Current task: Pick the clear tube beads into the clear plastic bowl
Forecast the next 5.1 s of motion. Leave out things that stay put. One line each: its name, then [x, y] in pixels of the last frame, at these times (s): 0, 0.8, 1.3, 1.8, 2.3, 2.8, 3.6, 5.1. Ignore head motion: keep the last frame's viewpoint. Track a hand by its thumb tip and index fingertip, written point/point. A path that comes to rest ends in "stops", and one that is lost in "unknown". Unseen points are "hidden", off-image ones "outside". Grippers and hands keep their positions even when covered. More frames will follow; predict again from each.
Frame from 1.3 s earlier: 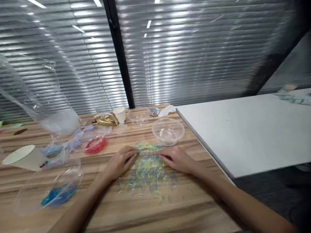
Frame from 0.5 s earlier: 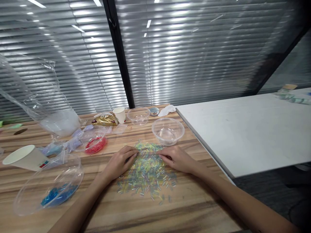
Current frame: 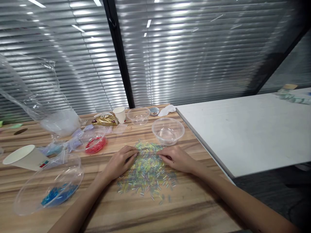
left hand: [136, 156]/[141, 153] [136, 156]/[141, 153] [136, 156]/[141, 153] [136, 156]/[141, 153] [135, 156]/[141, 155] [129, 150]/[131, 151] [127, 155]/[128, 157] [124, 164]/[125, 167]
right hand: [161, 156]/[155, 158] [161, 157]/[155, 158] [161, 157]/[156, 159] [161, 157]/[156, 158] [162, 156]/[156, 158] [162, 155]/[156, 156] [163, 153]/[156, 152] [167, 141]/[167, 140]

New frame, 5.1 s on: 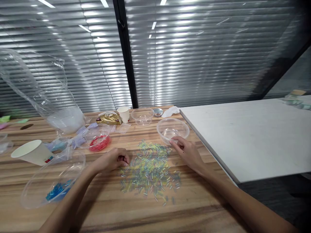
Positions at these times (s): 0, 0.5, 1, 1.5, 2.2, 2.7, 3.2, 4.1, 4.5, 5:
clear plastic bowl: [173, 131] [172, 130] [167, 131] [153, 142] [155, 141] [155, 142] [155, 141] [158, 139] stops
left hand: [128, 163]/[128, 166] [127, 159]/[127, 161] [128, 143]/[127, 145] [123, 139]/[128, 136] [124, 147]/[131, 145] [128, 148]/[132, 149] [132, 150]/[136, 150] [133, 152]/[136, 152] [133, 152]/[134, 153] [132, 152]/[131, 154]
right hand: [171, 142]/[171, 141] [172, 141]/[170, 140] [170, 147]/[166, 146] [160, 164]/[158, 163] [161, 162]/[159, 160] [161, 162]/[159, 161] [162, 162]/[160, 161] [163, 160]/[161, 158] stops

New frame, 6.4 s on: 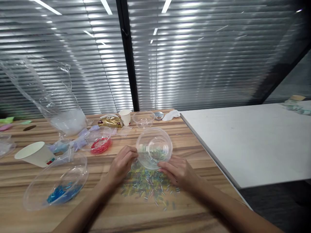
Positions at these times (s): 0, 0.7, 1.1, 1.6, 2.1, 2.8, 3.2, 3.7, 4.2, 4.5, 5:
left hand: [134, 154]/[138, 158] [126, 151]/[123, 155] [125, 151]/[124, 154] [131, 149]/[132, 150] [135, 154]/[142, 154] [131, 148]/[135, 147] [130, 151]/[130, 152] [127, 154]/[123, 156] [128, 158]/[125, 158] stops

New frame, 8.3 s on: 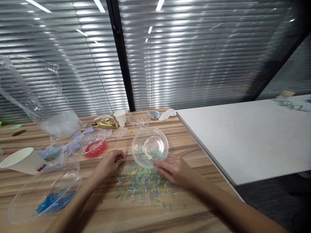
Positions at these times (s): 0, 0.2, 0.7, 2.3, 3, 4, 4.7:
left hand: [124, 159]/[124, 161] [124, 159]/[124, 161] [125, 159]/[124, 161] [125, 158]/[125, 161] [126, 158]/[125, 161] [130, 156]/[129, 158] [135, 175]/[136, 171]
right hand: [158, 169]/[155, 166] [158, 169]/[155, 166] [157, 169]/[154, 167] [157, 171]/[153, 168] [157, 170]/[153, 168] [161, 163]/[156, 162] [161, 163]/[157, 162]

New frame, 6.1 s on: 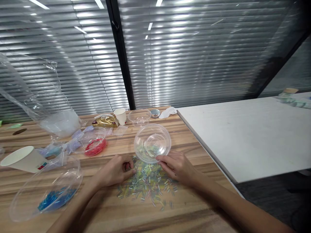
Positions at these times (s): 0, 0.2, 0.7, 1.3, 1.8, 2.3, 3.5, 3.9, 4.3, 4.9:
left hand: [135, 170]/[131, 172] [135, 172]/[132, 173] [135, 173]/[132, 175] [135, 174]/[133, 176] [134, 172]/[134, 174] [134, 169]/[133, 172] [135, 159]/[134, 162] stops

